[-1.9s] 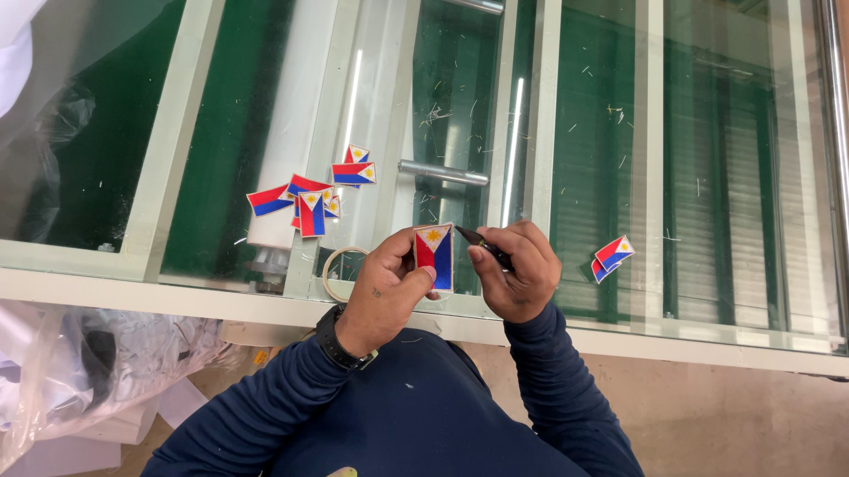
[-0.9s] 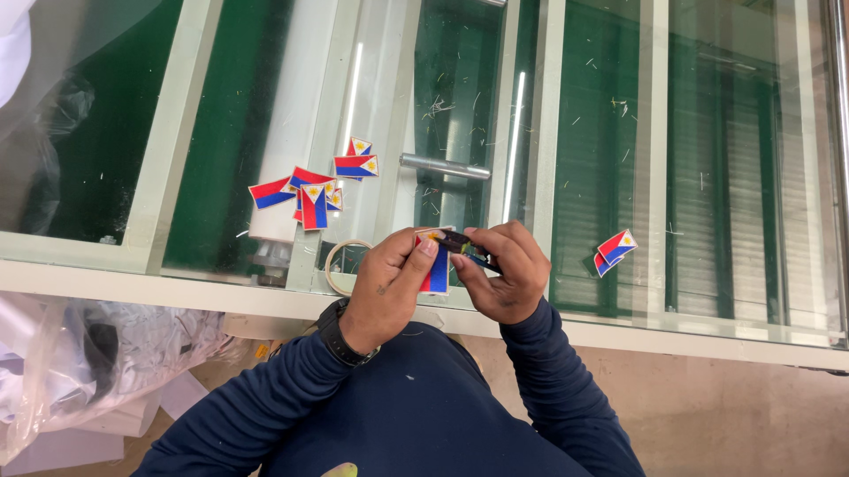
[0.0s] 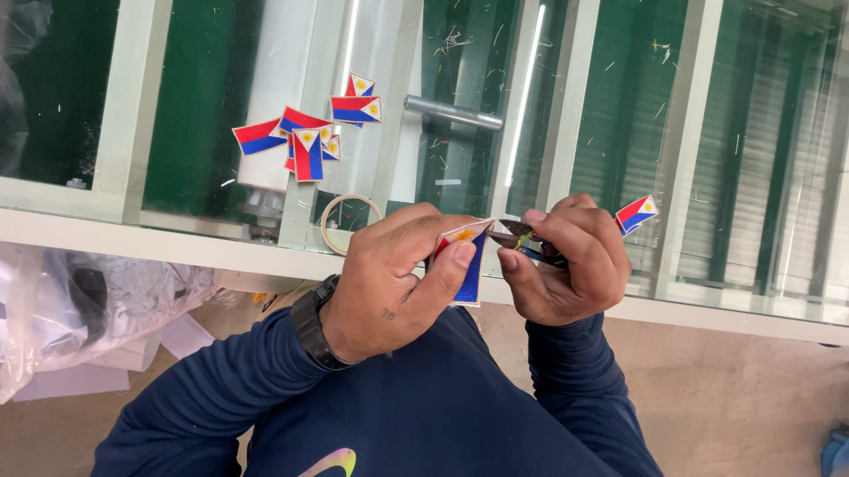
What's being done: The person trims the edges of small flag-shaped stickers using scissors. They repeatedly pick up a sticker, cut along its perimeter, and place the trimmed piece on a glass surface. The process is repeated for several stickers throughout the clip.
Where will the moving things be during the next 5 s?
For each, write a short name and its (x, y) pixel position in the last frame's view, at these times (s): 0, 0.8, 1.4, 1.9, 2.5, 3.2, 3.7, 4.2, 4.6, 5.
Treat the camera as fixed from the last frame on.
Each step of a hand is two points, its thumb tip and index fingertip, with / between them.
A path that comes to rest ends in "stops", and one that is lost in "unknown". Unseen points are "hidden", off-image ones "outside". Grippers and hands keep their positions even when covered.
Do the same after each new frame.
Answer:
Philippine flag patch: (462, 262) (466, 248) (465, 225) (468, 231) (467, 221) stops
black thread snips: (527, 242) (523, 230) (534, 215) (521, 214) (526, 215) (523, 204) (521, 204) (511, 210) stops
left hand: (461, 248)/(479, 220) (469, 233)/(482, 212) (459, 212)/(479, 197) (459, 216)/(471, 219) (459, 207)/(484, 183) (458, 200)/(479, 177) (458, 200)/(478, 179) (455, 197)/(473, 195) (452, 202)/(476, 193) (453, 200)/(480, 183)
right hand: (498, 245)/(537, 216) (495, 232)/(533, 201) (506, 219)/(530, 189) (497, 221)/(522, 196) (499, 218)/(530, 190) (496, 206)/(527, 181) (495, 205)/(527, 183) (489, 214)/(518, 187) stops

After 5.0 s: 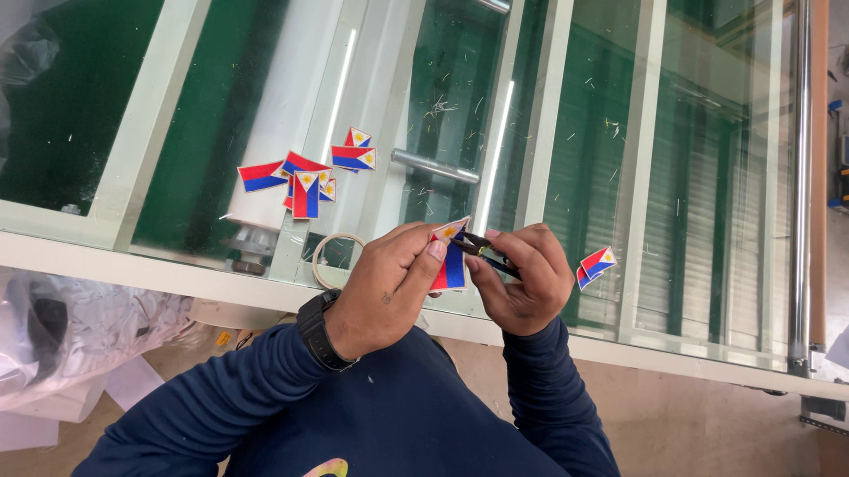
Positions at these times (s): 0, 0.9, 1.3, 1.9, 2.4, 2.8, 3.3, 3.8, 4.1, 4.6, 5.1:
Philippine flag patch: (448, 254) (449, 258) (449, 254) (454, 261) (460, 261) (459, 263) (436, 272) (435, 279) stops
black thread snips: (487, 253) (490, 256) (518, 257) (495, 249) (497, 249) (502, 250) (502, 256) (494, 257) (495, 261) stops
left hand: (438, 241)/(460, 230) (439, 238)/(468, 239) (441, 238)/(468, 234) (445, 246)/(465, 228) (449, 247)/(471, 225) (451, 250)/(465, 228) (435, 250)/(444, 246) (437, 255)/(443, 251) (441, 257)/(449, 258) stops
right hand: (464, 253)/(492, 233) (463, 258)/(493, 240) (488, 262)/(517, 238) (477, 251)/(504, 228) (478, 249)/(504, 230) (478, 251)/(503, 232) (494, 271)/(508, 234) (488, 273)/(499, 233) (490, 276)/(500, 237) stops

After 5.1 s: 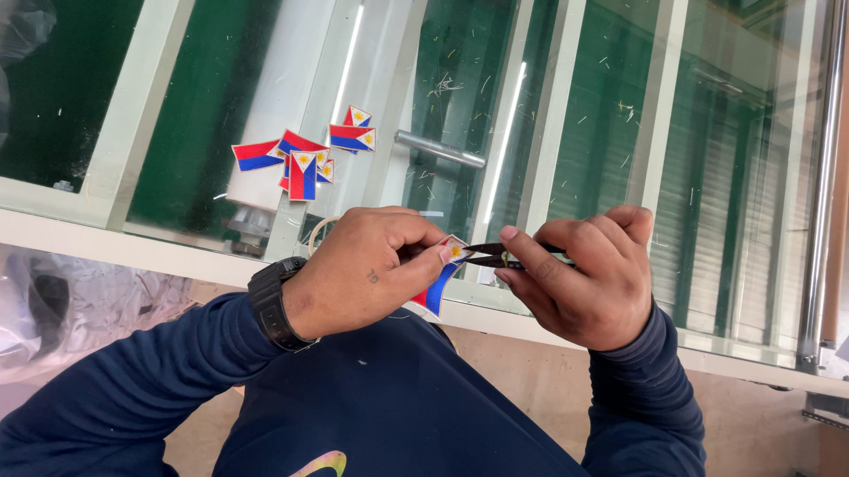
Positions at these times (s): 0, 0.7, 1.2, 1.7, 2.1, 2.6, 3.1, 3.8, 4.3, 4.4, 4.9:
Philippine flag patch: (436, 276) (433, 283) (436, 294) (431, 288) (438, 303) (434, 288) (432, 286) (434, 286) stops
left hand: (445, 251)/(447, 252) (445, 258)/(443, 259) (454, 269)/(458, 276) (446, 264)/(448, 265) (452, 283)/(467, 280) (447, 263)/(456, 264) (442, 265)/(452, 257) (445, 263)/(453, 258) (446, 259)/(454, 254) (442, 259)/(453, 255) (439, 254)/(453, 252)
right hand: (498, 269)/(508, 232) (496, 276)/(499, 238) (505, 285)/(502, 241) (502, 284)/(500, 242) (513, 291)/(496, 255) (508, 287)/(510, 238) (502, 286)/(503, 238) (499, 287)/(500, 240) (499, 286)/(500, 240) (502, 284)/(505, 239) (486, 272)/(505, 231)

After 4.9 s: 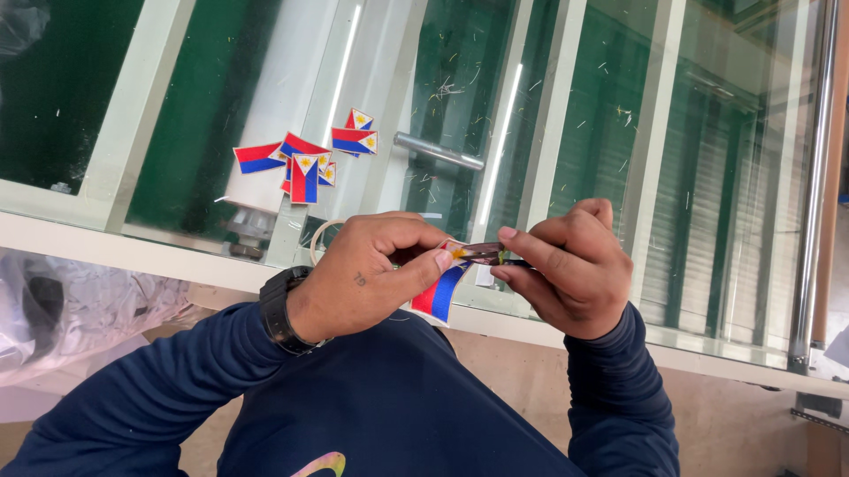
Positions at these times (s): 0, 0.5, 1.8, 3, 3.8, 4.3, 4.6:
Philippine flag patch: (439, 282) (439, 286) (437, 281) (444, 278) (449, 263) (445, 259) (443, 259)
black thread snips: (497, 254) (502, 260) (493, 255) (496, 247) (515, 251) (486, 258) (483, 256)
left hand: (442, 256)/(455, 253) (448, 261)/(458, 259) (445, 255)/(448, 258) (441, 254)/(457, 254) (437, 244)/(447, 239) (438, 239)/(446, 227) (438, 238)/(446, 223)
right hand: (489, 273)/(508, 232) (490, 277)/(511, 238) (490, 277)/(499, 234) (486, 265)/(502, 223) (500, 271)/(523, 228) (473, 268)/(493, 236) (472, 270)/(488, 236)

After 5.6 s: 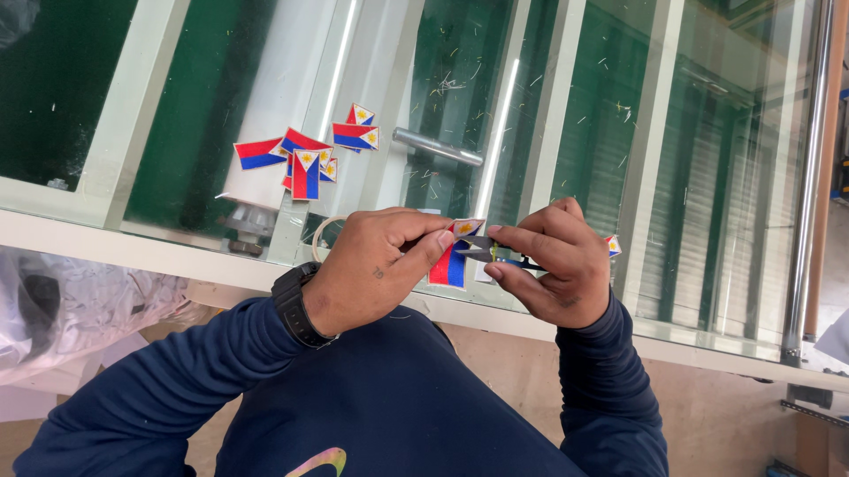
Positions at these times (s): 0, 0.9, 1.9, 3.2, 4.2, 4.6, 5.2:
Philippine flag patch: (450, 256) (451, 246) (449, 241) (430, 233) (414, 200) (406, 217) (399, 223)
black thread snips: (496, 252) (514, 253) (523, 216) (484, 213) (450, 214) (497, 205) (477, 226)
left hand: (448, 234)/(454, 220) (443, 224)/(453, 220) (439, 220)/(449, 226) (426, 213)/(429, 211) (399, 189)/(395, 167) (412, 220)/(412, 222) (400, 221)/(410, 221)
right hand: (484, 271)/(495, 232) (495, 271)/(515, 229) (515, 214)/(526, 201) (455, 213)/(451, 215) (423, 218)/(421, 222) (477, 195)/(468, 201) (498, 214)/(466, 205)

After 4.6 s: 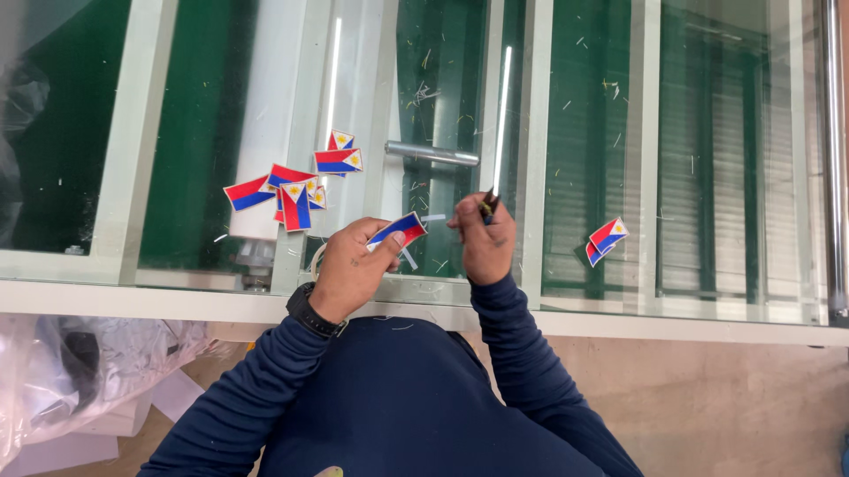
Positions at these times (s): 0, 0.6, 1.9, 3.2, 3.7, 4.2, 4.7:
Philippine flag patch: (398, 233) (391, 240) (397, 242) (415, 243) (414, 237) (413, 239) (410, 250)
black thread snips: (488, 207) (469, 232) (464, 223) (462, 228) (465, 220) (465, 220) (462, 241)
left hand: (403, 236)/(405, 237) (392, 238)/(402, 236) (401, 253)/(403, 250) (399, 261)/(390, 221) unknown
right hand: (466, 200)/(459, 207) (488, 218)/(456, 212) (471, 232)/(447, 220) (446, 234)/(437, 232) (451, 229)/(440, 227) (450, 230)/(438, 227) (464, 251)/(456, 224)

